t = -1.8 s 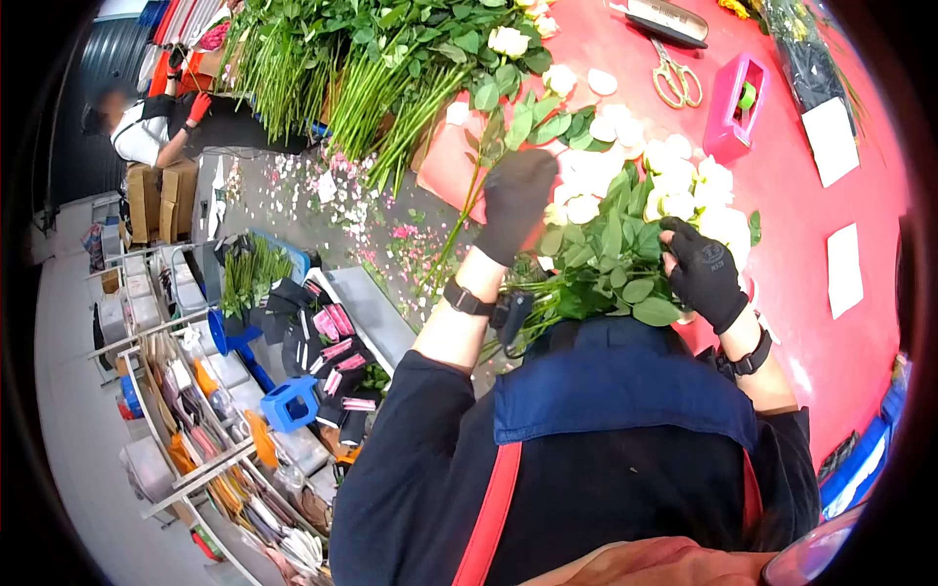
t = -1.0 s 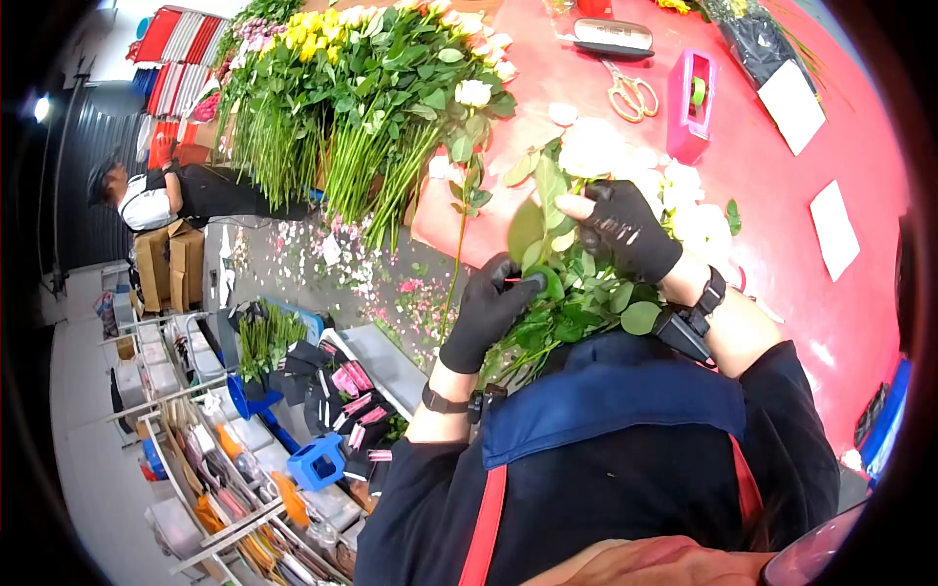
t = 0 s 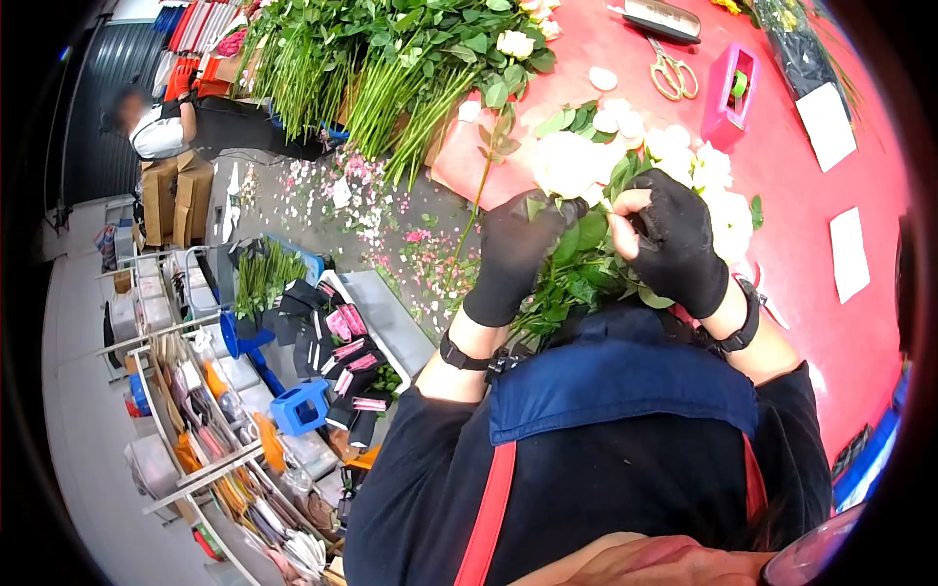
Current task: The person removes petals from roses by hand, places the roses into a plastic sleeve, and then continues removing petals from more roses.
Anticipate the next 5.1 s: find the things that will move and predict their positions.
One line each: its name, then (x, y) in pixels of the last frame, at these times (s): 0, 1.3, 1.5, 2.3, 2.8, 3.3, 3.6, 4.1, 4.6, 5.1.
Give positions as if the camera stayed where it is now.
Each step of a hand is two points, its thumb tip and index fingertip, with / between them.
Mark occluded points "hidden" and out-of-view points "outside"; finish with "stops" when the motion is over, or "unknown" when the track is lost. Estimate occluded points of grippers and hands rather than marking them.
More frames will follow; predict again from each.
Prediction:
cream long-stem rose: (567, 164) (580, 179) (588, 179) (604, 176) (610, 184) (613, 198) (614, 201) (620, 219) (614, 199) hidden
left hand: (569, 208)/(577, 206) (568, 220)/(584, 212) (580, 216)/(598, 215) (591, 220)/(601, 211) (590, 220)/(596, 214) (590, 227)/(598, 220) (588, 234)/(597, 225) (596, 246)/(607, 226) (593, 235)/(598, 215) (580, 154)/(575, 143)
right hand: (611, 220)/(611, 203) (649, 172)/(648, 164) (642, 170)/(638, 163) (638, 188)/(641, 180) (641, 199)/(645, 190) (649, 229)/(654, 218) (645, 239)/(646, 221) (662, 256)/(665, 232) (717, 180)/(715, 168) (688, 203)/(688, 185)

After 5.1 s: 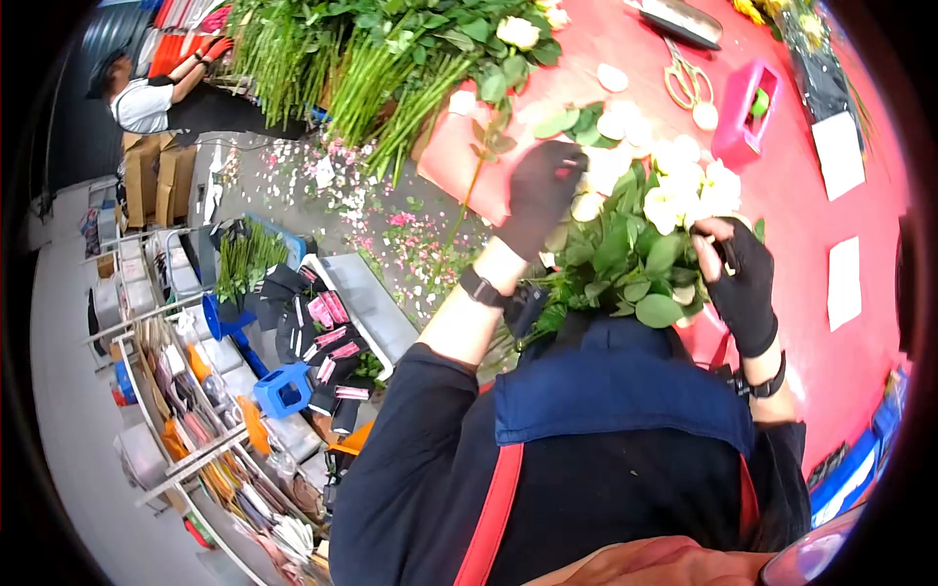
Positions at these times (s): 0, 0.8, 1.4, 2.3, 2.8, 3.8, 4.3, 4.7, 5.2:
cream long-stem rose: (516, 32) (630, 131) (544, 214) (549, 229) (529, 220) (520, 246) (526, 243) (530, 254) (527, 260)
left hand: (584, 167)/(580, 154) (529, 282)/(530, 248) (543, 294)/(541, 279) (540, 315)/(546, 296) (511, 309)/(507, 293) (511, 317)/(508, 297) (519, 316)/(511, 297) (534, 311)/(522, 281) (536, 315)/(523, 287)
right hand: (701, 244)/(703, 225) (592, 204)/(582, 206) (581, 310)/(583, 301) (568, 320)/(579, 313) (555, 319)/(559, 296) (538, 340)/(539, 318) (546, 329)/(541, 319) (550, 319)/(546, 301) (540, 315)/(543, 290)

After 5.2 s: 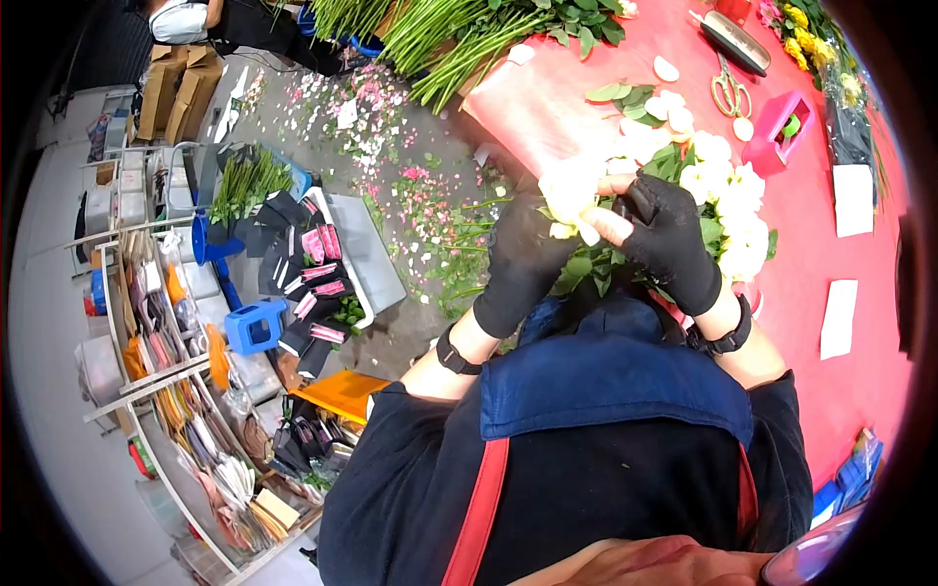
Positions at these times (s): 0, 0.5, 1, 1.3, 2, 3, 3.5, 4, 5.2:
cream long-stem rose: (569, 192) (564, 179) (574, 180) (565, 169) (556, 181) (632, 183) (628, 224) (634, 232) (749, 177)
left hand: (581, 232)/(574, 200) (576, 218)/(567, 188) (579, 222)/(566, 206) (562, 211)/(562, 194) (550, 218)/(556, 196) (611, 244)/(622, 232) (618, 258)/(628, 235) (623, 277)/(640, 241) (730, 211)/(731, 208)
right hand: (597, 217)/(601, 197) (602, 212)/(608, 200) (599, 209)/(603, 202) (622, 194)/(624, 192) (617, 181)/(615, 166) (765, 197)/(774, 181) (662, 305)/(668, 287) (687, 299)/(697, 291) (742, 306)/(742, 305)

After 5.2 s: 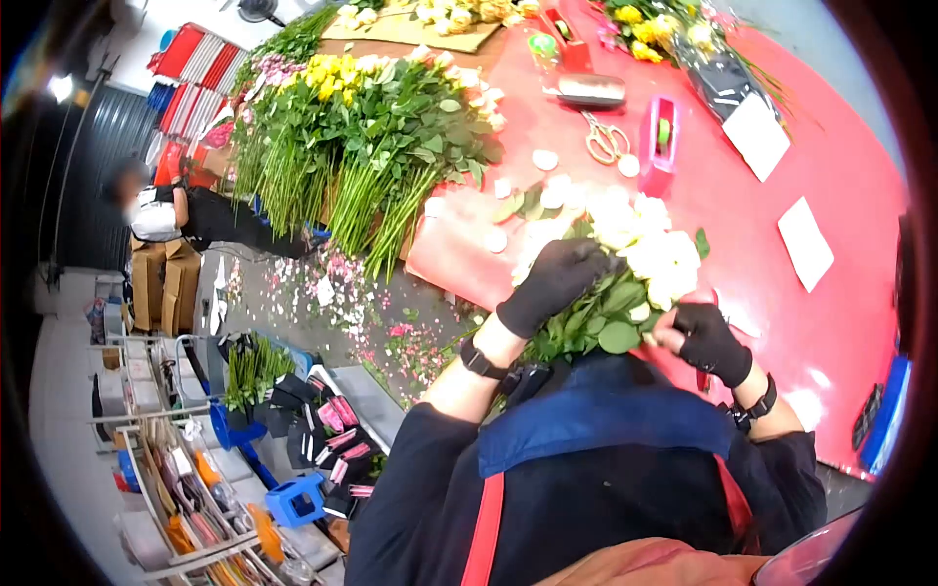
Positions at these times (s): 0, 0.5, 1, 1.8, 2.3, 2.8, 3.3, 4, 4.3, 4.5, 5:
cream long-stem rose: (613, 223) (613, 269) (615, 275) (620, 259) (608, 264) (595, 264) (619, 236) hidden hidden hidden hidden
loose bunch of cream roses: (616, 290) (616, 290) (616, 290) (616, 290) (616, 290) (616, 290) (616, 290) (551, 269) (498, 219) (494, 188) (503, 205)
left hand: (607, 261)/(612, 257) (588, 307)/(606, 290) (605, 314)/(608, 298) (611, 300)/(610, 299) (606, 303)/(604, 301) (587, 293)/(587, 303) (611, 241)/(589, 215) (557, 338)/(542, 285) (502, 291)/(482, 237) (493, 252)/(473, 206) (470, 412)/(447, 397)
right hand: (662, 324)/(663, 323) (636, 315)/(640, 301) (652, 318)/(656, 314) (656, 305)/(644, 294) (639, 302)/(637, 294) (619, 302)/(622, 296) (660, 385)/(653, 379) (579, 302)/(565, 297) (530, 261)/(523, 255) (527, 227)/(524, 223) (558, 259)/(557, 256)

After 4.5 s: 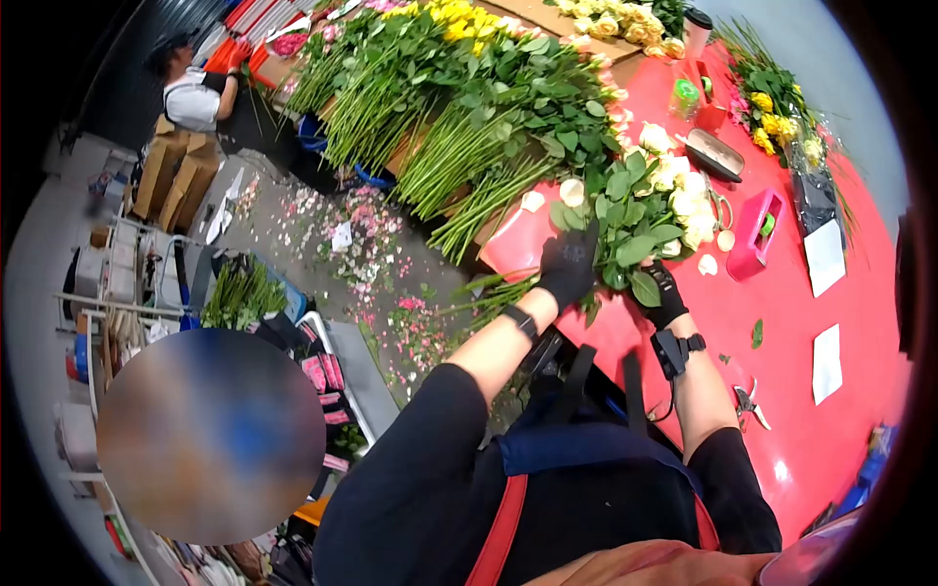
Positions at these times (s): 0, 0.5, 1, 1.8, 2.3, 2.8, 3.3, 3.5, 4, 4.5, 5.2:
loose bunch of cream roses: (630, 217) (594, 244) stops
packed bundle of roses: hidden hidden outside outside outside outside (432, 569) (437, 570) (418, 570) (463, 558) outside
black corrugated sleeve with clear plastic: hidden hidden outside (437, 585) outside (400, 575) (480, 499) (497, 513) (491, 493) (460, 479) (456, 563)
left hand: (590, 275)/(590, 221) (513, 431)/(493, 410) (483, 556)/(471, 554) outside (426, 579)/(407, 562) outside/(408, 576) (421, 573)/(405, 556) (419, 564)/(415, 545) (416, 579)/(408, 566) (485, 584)/(473, 575) (516, 584)/(513, 580)
right hand: (636, 265)/(629, 258) (642, 303)/(638, 299) (592, 335)/(595, 324) (421, 568)/(411, 573) outside (428, 579)/(415, 563) (508, 452)/(517, 439) (515, 475)/(513, 452) (490, 452)/(505, 439) (502, 488)/(496, 475) (478, 547)/(467, 543)

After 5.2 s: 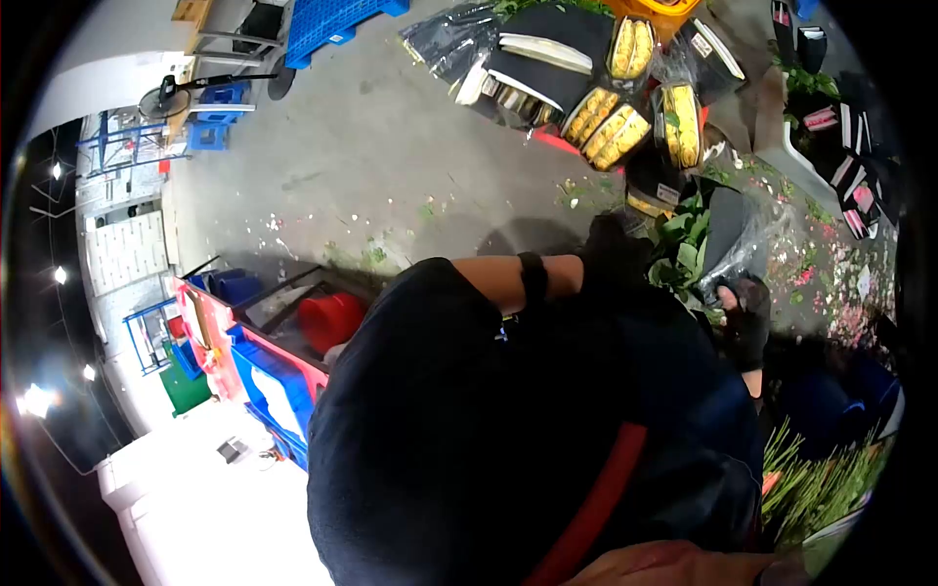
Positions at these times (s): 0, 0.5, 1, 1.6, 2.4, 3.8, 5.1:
packed bundle of roses: (680, 246) (669, 259) (585, 198) (611, 247) (640, 260) (654, 237) (678, 359)
black corrugated sleeve with clear plastic: (730, 234) (731, 270) (660, 203) (652, 273) (661, 289) (719, 308) (662, 497)
left hand: (657, 291)/(649, 262) (635, 308)/(633, 282) (545, 226)/(566, 194) (605, 250)/(618, 231) (647, 266)/(657, 250) (616, 232)/(639, 221) (642, 334)/(662, 331)
right hand: (728, 293)/(739, 284) (748, 350)/(756, 349) (620, 245)/(627, 261) (624, 293)/(623, 295) (676, 343)/(674, 344) (726, 377)/(728, 359) (595, 532)/(605, 527)

